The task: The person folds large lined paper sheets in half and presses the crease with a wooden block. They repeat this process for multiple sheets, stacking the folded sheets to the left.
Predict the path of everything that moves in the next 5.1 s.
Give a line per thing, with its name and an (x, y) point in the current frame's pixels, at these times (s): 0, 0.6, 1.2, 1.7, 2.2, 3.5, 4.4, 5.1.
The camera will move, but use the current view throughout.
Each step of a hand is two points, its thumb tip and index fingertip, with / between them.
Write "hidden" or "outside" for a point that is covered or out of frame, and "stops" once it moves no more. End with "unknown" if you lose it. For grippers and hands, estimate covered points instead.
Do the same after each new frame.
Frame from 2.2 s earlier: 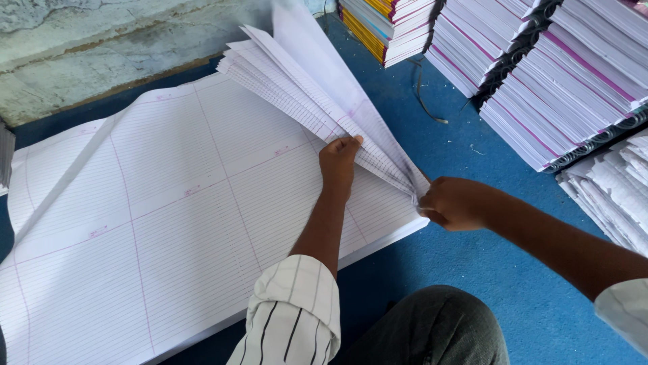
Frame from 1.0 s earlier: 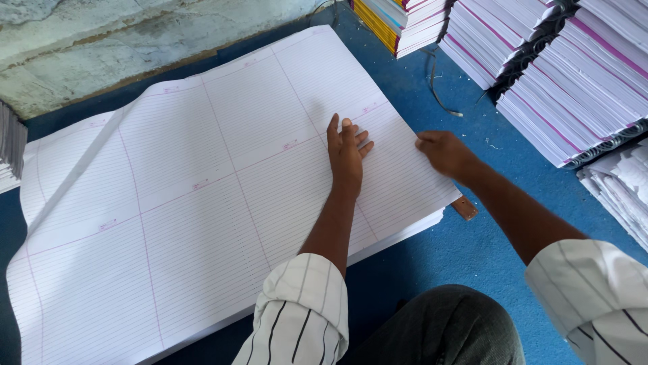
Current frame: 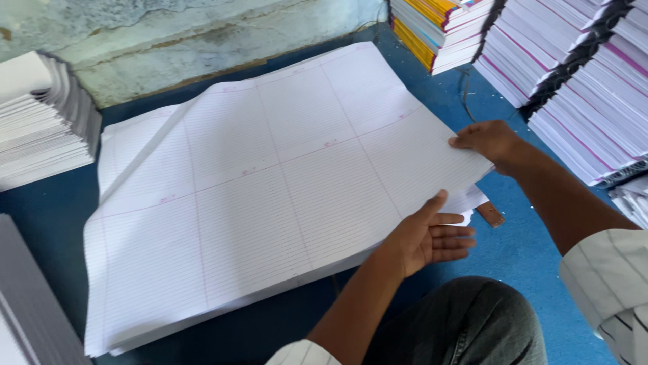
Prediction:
bunch of large lined paper sheets: (280, 166) (279, 166) (278, 164) (281, 162) (283, 163) (301, 158) (284, 165) (254, 174)
left hand: (440, 190)/(463, 222) (332, 247)/(341, 247) (211, 277)/(222, 267) (99, 311)/(109, 300) (81, 293)/(97, 301) (118, 256)/(120, 259) (138, 248)/(138, 252) (142, 248)/(131, 242)
right hand: (450, 143)/(458, 141) (451, 155)/(457, 152) (449, 161)/(454, 159) (452, 161)/(458, 158) (452, 148)/(459, 155) (476, 140)/(489, 151) (403, 130)/(408, 128) (289, 175)/(298, 182)

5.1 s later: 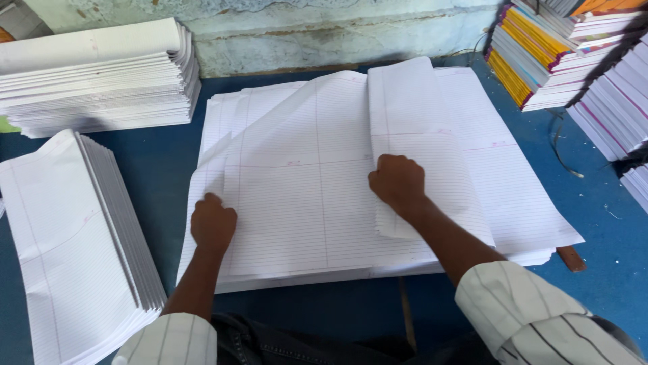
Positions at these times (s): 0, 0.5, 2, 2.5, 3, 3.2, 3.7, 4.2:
bunch of large lined paper sheets: (342, 167) (338, 166) (312, 169) (303, 172) stops
left hand: (227, 211)/(218, 204) (283, 187)/(277, 194) (249, 190)/(243, 193) (236, 195)/(229, 196) (233, 194)/(226, 196) stops
right hand: (377, 174)/(385, 182) (325, 193)/(332, 200) (366, 172)/(387, 145) (357, 177)/(378, 147) (355, 177)/(376, 149) (355, 178)/(377, 149) (372, 164)/(381, 146) (373, 168)/(379, 146)

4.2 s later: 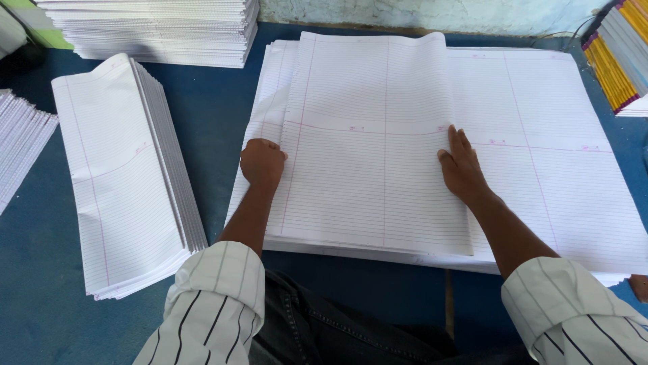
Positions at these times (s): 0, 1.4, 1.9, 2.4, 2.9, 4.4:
brown wooden block: (640, 288) (640, 288) (640, 288) hidden hidden outside
left hand: (284, 154)/(277, 151) (346, 157)/(318, 139) (342, 158)/(332, 124) (357, 166)/(333, 125) (351, 168)/(360, 130) (376, 176)/(358, 130)
right hand: (443, 151)/(453, 127) (437, 159)/(435, 137) (432, 157)/(434, 139) (473, 156)/(472, 144) (572, 172)/(567, 169) outside

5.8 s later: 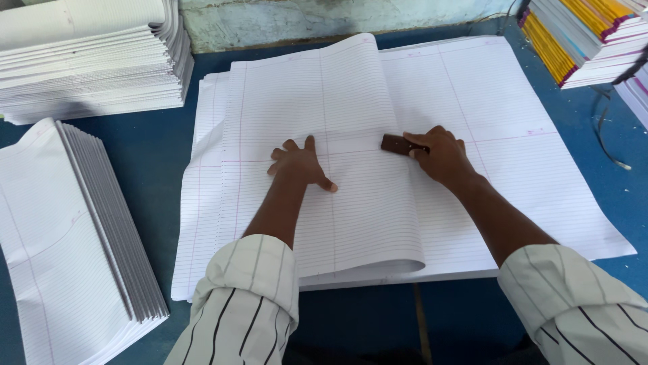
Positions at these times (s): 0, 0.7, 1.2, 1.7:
brown wooden block: (402, 146) (389, 90) (382, 60) (376, 48)
right hand: (411, 153)/(406, 136) (401, 104)/(399, 88) (393, 77)/(395, 62) (386, 69)/(390, 53)

